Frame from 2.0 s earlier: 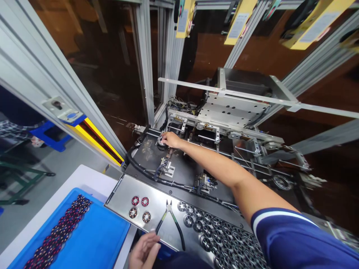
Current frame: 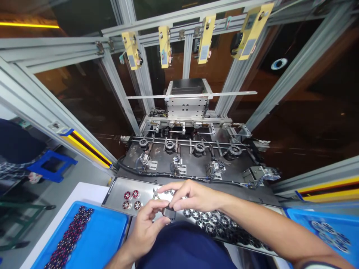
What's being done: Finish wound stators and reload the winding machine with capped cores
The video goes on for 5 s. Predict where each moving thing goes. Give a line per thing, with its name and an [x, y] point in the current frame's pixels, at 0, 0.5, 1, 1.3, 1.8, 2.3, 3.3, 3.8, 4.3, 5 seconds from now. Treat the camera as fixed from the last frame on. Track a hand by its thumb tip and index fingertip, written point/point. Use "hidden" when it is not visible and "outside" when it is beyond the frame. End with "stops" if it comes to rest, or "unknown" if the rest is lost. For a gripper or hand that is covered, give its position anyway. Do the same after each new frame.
capped stator core: [169, 213] [170, 203] [169, 144] stops
capped stator core: [180, 201] [180, 201] [180, 201] [180, 201] [180, 201] [173, 198] [193, 219] [202, 145] stops
capped stator core: [188, 213] [188, 213] [188, 213] [188, 213] [188, 213] [188, 213] [188, 213] [188, 213] [182, 214] [174, 204]
left hand: [167, 216]/[167, 206] [170, 211]/[170, 198] [159, 208]/[158, 203] [166, 213]/[168, 207] [173, 211]/[181, 203] [173, 202]/[175, 200] [181, 224]/[184, 209] [184, 222]/[192, 215] [183, 215]/[184, 214] [172, 207]/[170, 201]
right hand: [173, 210]/[169, 214] [172, 198]/[175, 212] [166, 145]/[165, 144] [167, 146]/[166, 144] [166, 146]/[166, 144] [169, 153]/[168, 148] [199, 219]/[196, 224] [199, 147]/[197, 145] [198, 148]/[196, 146] [204, 149]/[198, 146]

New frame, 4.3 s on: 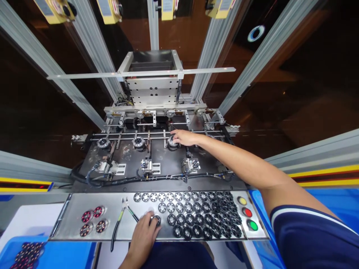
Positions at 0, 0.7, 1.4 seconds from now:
capped stator core: [156, 220] [141, 221] outside
left hand: [157, 221]/[158, 220] [138, 228]/[137, 217] outside/[122, 254]
right hand: [171, 142]/[169, 140] [177, 142]/[170, 139] outside

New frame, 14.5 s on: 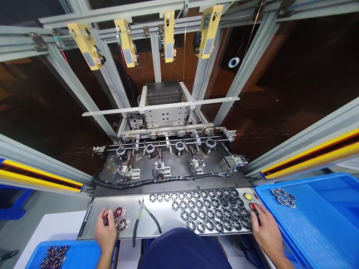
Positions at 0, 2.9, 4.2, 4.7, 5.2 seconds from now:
left hand: [111, 211]/[104, 207] [122, 158]/[122, 151] [132, 157]/[131, 151] [151, 157]/[153, 148] [151, 160]/[153, 148]
right hand: [250, 211]/[249, 203] [125, 145]/[128, 144] [151, 150]/[152, 148] [151, 141]/[153, 140] [150, 143]/[152, 143]

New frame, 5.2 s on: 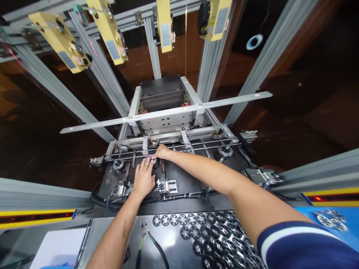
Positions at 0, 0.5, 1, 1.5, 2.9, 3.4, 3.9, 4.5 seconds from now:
left hand: [152, 174]/[154, 160] [154, 171]/[153, 159] [194, 167]/[192, 154] [191, 168]/[191, 154] [221, 167]/[230, 151] stops
right hand: [149, 153]/[152, 152] [192, 155]/[195, 154] [185, 144]/[186, 143] [187, 146]/[188, 145] [229, 138]/[232, 136] [233, 145]/[235, 145] stops

